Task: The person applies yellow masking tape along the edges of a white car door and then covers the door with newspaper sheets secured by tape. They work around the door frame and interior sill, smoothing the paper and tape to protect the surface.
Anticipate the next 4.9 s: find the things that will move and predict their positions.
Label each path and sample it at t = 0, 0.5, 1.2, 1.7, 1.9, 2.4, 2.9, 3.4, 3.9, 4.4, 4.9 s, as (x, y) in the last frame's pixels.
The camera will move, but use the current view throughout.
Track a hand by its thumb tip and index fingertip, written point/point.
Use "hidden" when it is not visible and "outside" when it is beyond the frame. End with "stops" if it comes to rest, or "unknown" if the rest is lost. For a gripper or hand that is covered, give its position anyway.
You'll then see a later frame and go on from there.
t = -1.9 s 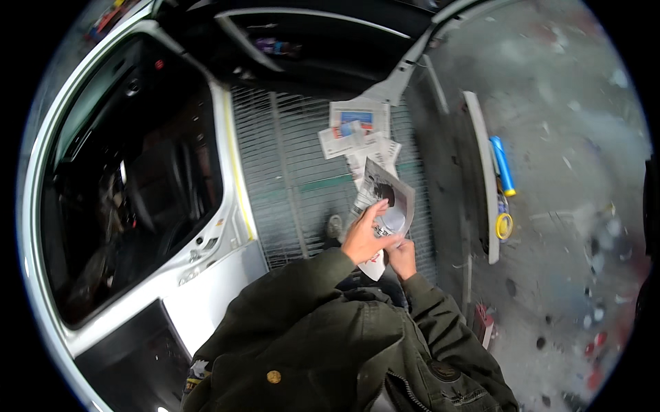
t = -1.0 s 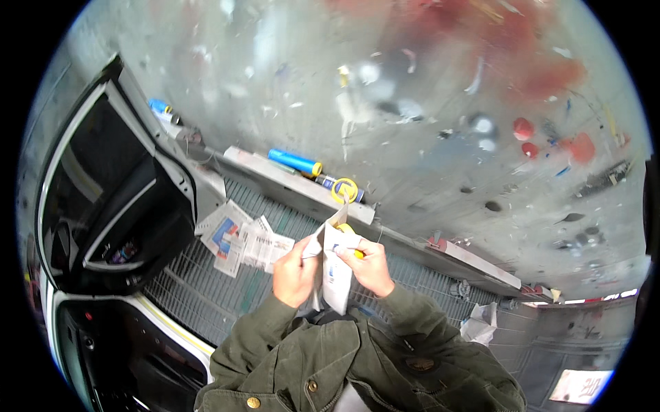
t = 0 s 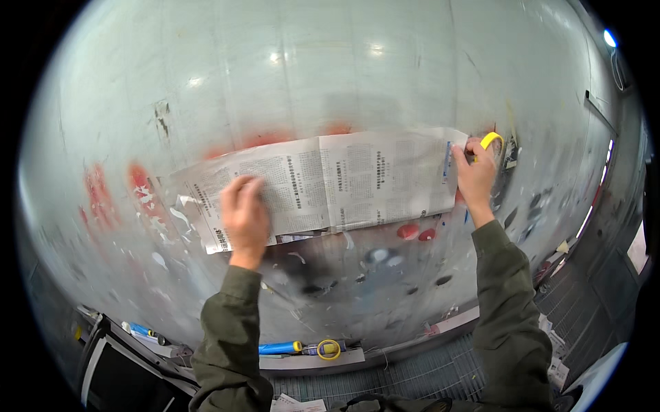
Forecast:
yellow masking tape roll: (492, 147) (331, 169) (366, 145) (354, 143) (358, 140) (455, 138) (476, 141) (468, 137) (475, 136) (485, 254) (345, 310)
newspaper sheet with portrait photo: (325, 185) (318, 195) (305, 192) (292, 191) (296, 189) (323, 188) (341, 181) (341, 181) (336, 183) (320, 232) (276, 394)
left hand: (264, 200)/(260, 182) (308, 202)/(303, 181) (205, 170)/(205, 172) (178, 165)/(174, 166) (187, 175)/(172, 168) (378, 205)/(372, 163) (444, 185)/(454, 151) (440, 180)/(449, 146) (241, 187)/(225, 159) (225, 209)/(226, 188) outside
right hand: (457, 149)/(466, 149) (353, 148)/(330, 126) (383, 126)/(376, 116) (376, 115)/(376, 116) (381, 113)/(377, 116) (471, 120)/(463, 118) (471, 128)/(480, 136) (458, 131)/(473, 136) (460, 130)/(481, 135) (483, 286)/(492, 277) (354, 333)/(348, 332)

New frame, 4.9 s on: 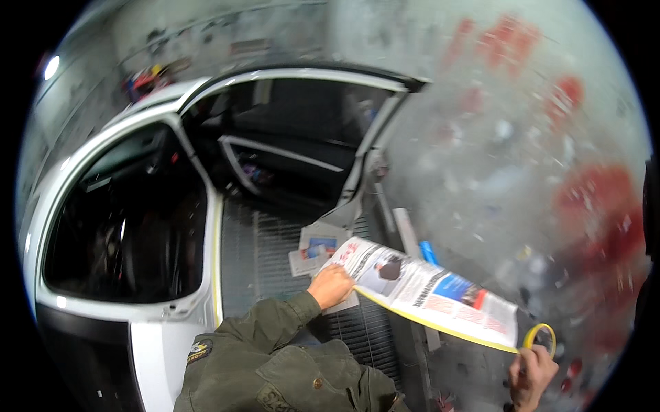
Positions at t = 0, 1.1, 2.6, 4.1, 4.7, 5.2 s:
yellow masking tape roll: (539, 343) (179, 188) (242, 256) (226, 242) stops
newspaper sheet with portrait photo: (423, 291) (207, 271) (203, 267) (208, 282) (214, 291) (215, 292)
left hand: (347, 289)/(343, 286) (201, 263)/(203, 265) (202, 279)/(198, 279) (214, 320)/(215, 320) (217, 324)/(217, 324) (217, 324)/(222, 325)
right hand: (515, 356)/(519, 352) (180, 180)/(181, 185) (233, 244)/(232, 249) (217, 245)/(218, 243) stops

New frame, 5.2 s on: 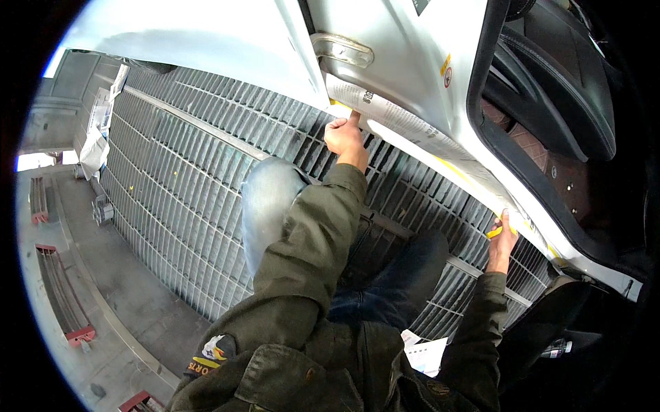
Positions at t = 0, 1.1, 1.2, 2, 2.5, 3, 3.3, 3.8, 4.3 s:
yellow masking tape roll: (496, 232) (512, 226) (513, 230) (507, 237) (503, 242) (465, 191) (453, 202) (491, 228) (488, 256)
newspaper sheet with portrait photo: (428, 149) (440, 146) (445, 148) (423, 171) (404, 185) (438, 145) (427, 154) (430, 151) (477, 168)
left hand: (356, 110)/(349, 119) (329, 97)/(340, 107) (337, 98)/(346, 109) (393, 144)/(385, 141) (418, 169)/(414, 159) (451, 161)/(445, 163) (414, 141)/(417, 149) (350, 99)/(351, 100) (381, 109)/(382, 112)
right hand: (507, 211)/(506, 211) (511, 208)/(512, 213) (511, 210)/(513, 213) (510, 214)/(512, 212) (494, 233)/(493, 232) (467, 192)/(459, 189) (465, 179)/(464, 177) (509, 219)/(507, 213) (503, 248)/(503, 247)

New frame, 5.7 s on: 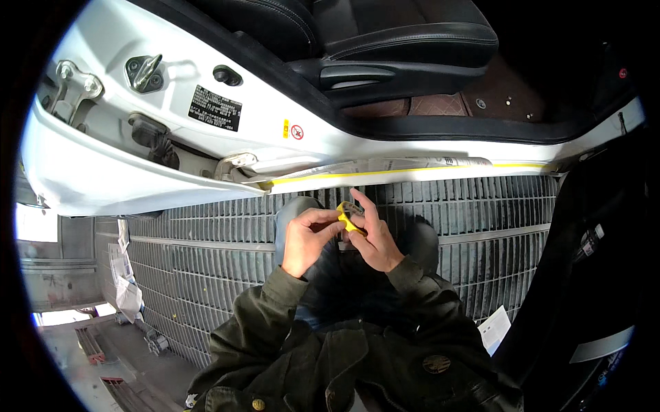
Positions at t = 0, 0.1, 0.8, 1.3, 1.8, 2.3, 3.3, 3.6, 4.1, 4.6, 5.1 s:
yellow masking tape roll: (351, 217) (350, 218) (344, 229) (363, 228) (361, 236) (361, 241) (426, 358) (429, 348) (435, 328) (441, 304) (453, 320)
newspaper sheet with portrait photo: (376, 167) (376, 167) (376, 167) (376, 167) (375, 178) (368, 151) (391, 133) (385, 139) (369, 171) (367, 170) (383, 170)
newspaper sheet with large group photo: hidden hidden hidden hidden hidden hidden (428, 332) (425, 318) (422, 319) (430, 281) (438, 286)
small piece of yellow tape: hidden hidden hidden (312, 232) (264, 188) (268, 159) (372, 205) (372, 205) (372, 205) (281, 147) (291, 134)
left hand: (339, 226)/(339, 215) (339, 227)/(338, 221) (336, 234)/(334, 226) (310, 220)/(309, 216) (281, 181)/(274, 178) (274, 153)/(259, 152) (365, 144)/(382, 134) (364, 158)/(379, 147) (385, 225)/(388, 216) (284, 159)/(290, 159) (274, 162)/(284, 166)
right hand: (353, 231)/(356, 192) (353, 233)/(354, 194) (348, 238)/(343, 215) (365, 210)/(360, 210) (363, 217)/(356, 217) (367, 223)/(361, 224) (417, 346)/(426, 346) (426, 341)/(439, 337) (432, 327)/(435, 330) (437, 303)/(437, 306) (445, 319)/(444, 323)

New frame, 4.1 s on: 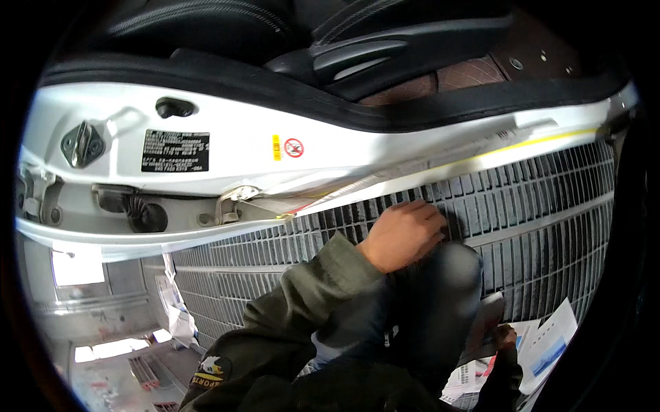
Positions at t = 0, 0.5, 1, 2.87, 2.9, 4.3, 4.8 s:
yellow masking tape roll: (497, 332) (503, 306) (517, 327) hidden hidden hidden hidden
newspaper sheet with portrait photo: (402, 170) (400, 169) (418, 166) hidden hidden hidden hidden
newspaper sheet with large group photo: (483, 328) (493, 288) (503, 305) hidden hidden hidden hidden
small piece of yellow tape: (282, 216) (287, 173) (301, 179) hidden hidden hidden hidden
left hand: (431, 236)/(434, 224) (294, 174)/(302, 173) (282, 182)/(296, 183) unknown
right hand: (494, 330)/(497, 332) (498, 305)/(499, 308) (507, 326)/(507, 331) unknown

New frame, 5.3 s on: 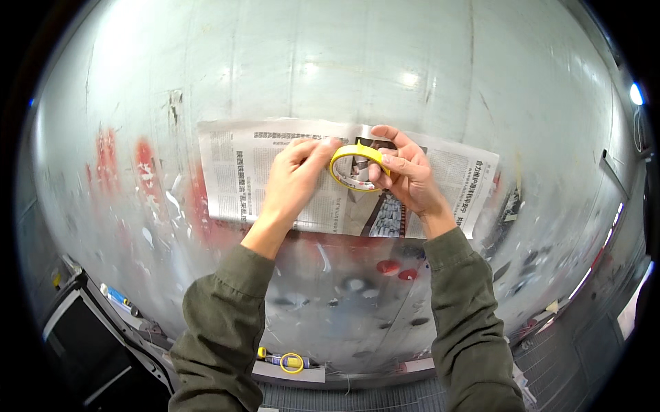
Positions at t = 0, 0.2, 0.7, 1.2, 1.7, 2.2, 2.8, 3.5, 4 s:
yellow masking tape roll: (359, 168) (354, 168) (408, 133) (410, 129) (497, 153) hidden hidden (498, 230) hidden
newspaper sheet with large group photo: (345, 185) (342, 187) (337, 175) (341, 178) (346, 179) (365, 181) (367, 180) (349, 189) (240, 370)
left hand: (338, 151)/(338, 143) (346, 143)/(345, 141) (208, 118)/(208, 118) (226, 120)/(210, 108) (422, 208)/(426, 159) (467, 202)/(483, 170) (456, 193)/(469, 158) (251, 151)/(236, 120) (245, 410)/(241, 411)
right hand: (386, 152)/(372, 129) (375, 149)/(365, 136) (437, 107)/(426, 110) (438, 106)/(428, 107) (513, 136)/(507, 139) (505, 152)/(502, 157) (494, 149)/(495, 154) (487, 240)/(491, 241) unknown

